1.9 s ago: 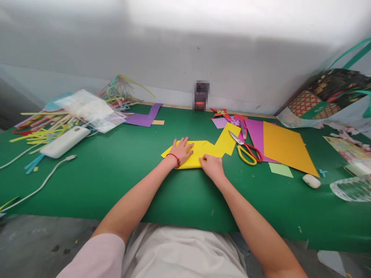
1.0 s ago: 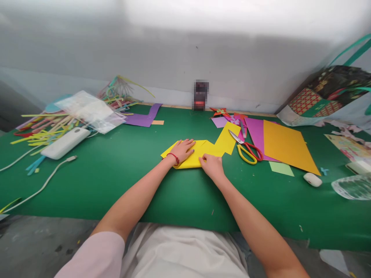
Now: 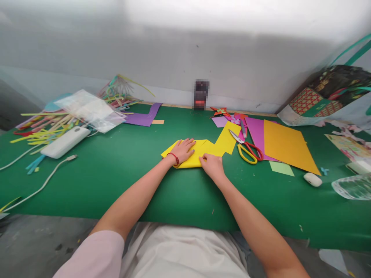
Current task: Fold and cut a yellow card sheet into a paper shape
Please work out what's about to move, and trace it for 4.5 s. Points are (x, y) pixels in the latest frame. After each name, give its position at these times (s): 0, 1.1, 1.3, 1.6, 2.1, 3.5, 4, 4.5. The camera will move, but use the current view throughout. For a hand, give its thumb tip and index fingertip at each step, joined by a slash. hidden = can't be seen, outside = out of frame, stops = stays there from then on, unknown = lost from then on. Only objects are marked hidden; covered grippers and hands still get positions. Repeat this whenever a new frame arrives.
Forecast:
right hand: (201, 157)/(201, 161) (194, 157)/(195, 158) (194, 158)/(193, 158) (195, 158)/(193, 159) (197, 159)/(196, 156) (195, 163)/(194, 158) (188, 164)/(189, 168) (184, 167)/(189, 170)

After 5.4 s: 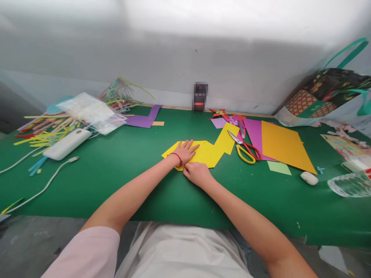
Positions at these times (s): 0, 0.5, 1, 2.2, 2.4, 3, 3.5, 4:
folded yellow card sheet: (193, 154) (192, 154) (189, 152) (194, 150) (197, 149) (198, 154) (197, 156) (195, 162)
left hand: (194, 152)/(198, 146) (193, 152)/(197, 146) (190, 150)/(189, 141) (186, 147)/(187, 145) (189, 148)/(189, 147) (192, 156)/(192, 153) (191, 158)/(193, 153) (188, 154)/(192, 146)
right hand: (185, 168)/(187, 171) (185, 167)/(188, 172) (215, 144)/(216, 142) (214, 141)/(216, 137) (212, 142)/(210, 141) (205, 152)/(203, 147) (203, 153)/(202, 147) (200, 159)/(199, 153)

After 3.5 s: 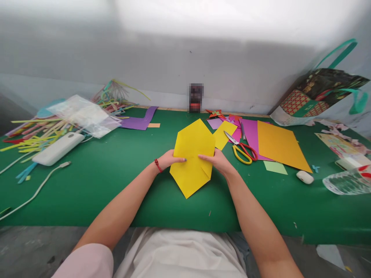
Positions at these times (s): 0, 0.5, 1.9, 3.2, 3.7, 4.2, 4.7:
folded yellow card sheet: (193, 158) (192, 164) stops
left hand: (187, 160)/(189, 155) (185, 156)/(188, 148) (194, 161)/(192, 162) (195, 162)/(192, 161) (194, 161)/(192, 162) (184, 154)/(184, 156) (186, 153)/(185, 158)
right hand: (199, 155)/(198, 149) (197, 161)/(196, 155) (200, 149)/(199, 157) (200, 148)/(201, 152) (198, 158)/(196, 158) (199, 158)/(196, 154) (198, 158)/(195, 154)

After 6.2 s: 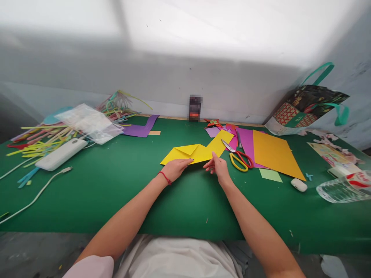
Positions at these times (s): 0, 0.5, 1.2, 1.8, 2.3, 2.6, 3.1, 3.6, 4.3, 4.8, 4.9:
folded yellow card sheet: (189, 155) (192, 164) (192, 168) (192, 169) (193, 168) (193, 169) stops
left hand: (188, 165)/(194, 162) (184, 179)/(193, 178) (188, 182)/(192, 182) (189, 175)/(186, 182) (192, 185)/(193, 184) (190, 177)/(194, 176) (191, 179)/(192, 169) (191, 180)/(194, 171) stops
right hand: (210, 152)/(208, 164) (194, 168)/(189, 166) (197, 183)/(192, 179) (200, 177)/(199, 181) (200, 185)/(198, 184) (199, 185)/(198, 184) (201, 187)/(197, 185) (201, 188)/(195, 184) (201, 185)/(197, 184) stops

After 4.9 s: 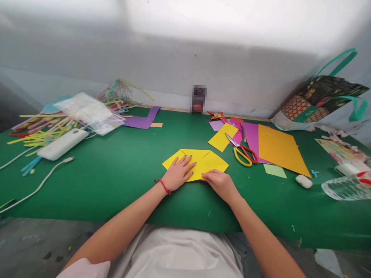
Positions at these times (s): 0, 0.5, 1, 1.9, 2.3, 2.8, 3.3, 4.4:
left hand: (192, 172)/(196, 165) (195, 185)/(197, 176) (185, 167)/(185, 159) (195, 191)/(202, 177) (151, 151)/(139, 142) (196, 179)/(192, 178) (192, 170)/(197, 161) (193, 184)/(196, 179)

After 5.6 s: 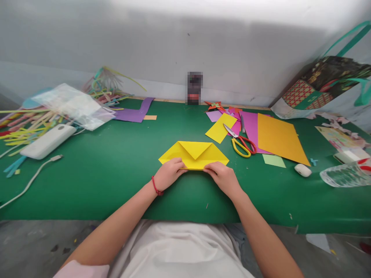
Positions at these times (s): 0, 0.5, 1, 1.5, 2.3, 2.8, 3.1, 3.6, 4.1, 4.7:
left hand: (188, 169)/(184, 173) (187, 166)/(185, 169) (188, 169)/(188, 168) (190, 168)/(188, 171) (188, 161)/(186, 162) (191, 163)/(193, 162) (191, 163)/(193, 161) (189, 168)/(188, 163) (188, 170)/(189, 171) (187, 166)/(185, 168)
right hand: (205, 169)/(203, 172) (204, 166)/(206, 168) (204, 166)/(205, 168) (205, 165)/(206, 168) (204, 163)/(206, 163) (203, 163)/(206, 164) (204, 162)/(207, 164) (204, 163)/(206, 164) (205, 170)/(202, 172) (205, 164)/(206, 165)

